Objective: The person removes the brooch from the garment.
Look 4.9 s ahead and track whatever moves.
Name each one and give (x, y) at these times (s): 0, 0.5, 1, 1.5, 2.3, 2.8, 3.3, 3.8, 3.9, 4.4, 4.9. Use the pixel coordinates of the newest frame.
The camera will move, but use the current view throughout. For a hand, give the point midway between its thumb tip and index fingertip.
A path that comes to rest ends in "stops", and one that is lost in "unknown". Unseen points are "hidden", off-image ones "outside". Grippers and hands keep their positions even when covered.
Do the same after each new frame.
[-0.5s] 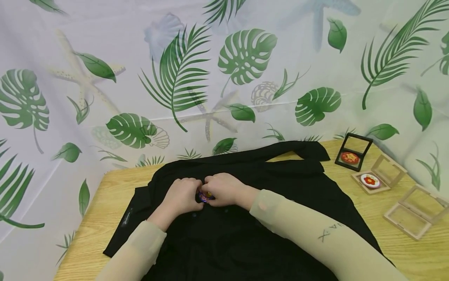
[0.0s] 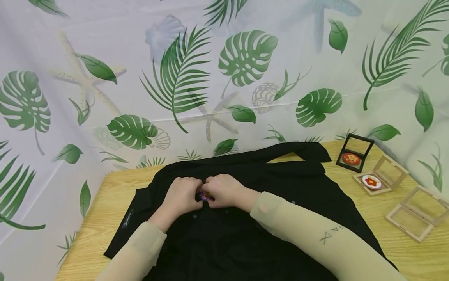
purple and yellow round brooch: (206, 196) (205, 194) (204, 193) (204, 192) (202, 188) (203, 188) stops
left hand: (210, 193) (210, 191) (208, 191) (208, 191) (209, 186) (209, 186) (210, 185) stops
right hand: (217, 193) (218, 190) (218, 188) (217, 187) (216, 183) stops

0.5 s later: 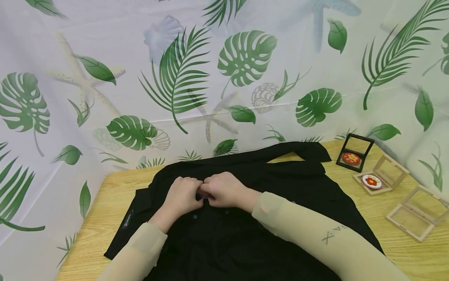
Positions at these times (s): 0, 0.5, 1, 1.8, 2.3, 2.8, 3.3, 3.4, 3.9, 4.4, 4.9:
purple and yellow round brooch: (205, 194) (204, 194) (204, 193) (202, 189) (203, 188) stops
left hand: (210, 192) (208, 192) (208, 191) (209, 187) (209, 186) (210, 185) stops
right hand: (218, 190) (218, 189) (217, 188) (216, 184) (216, 184) (218, 184) (217, 182) (217, 182) (214, 179) (216, 181) (217, 182)

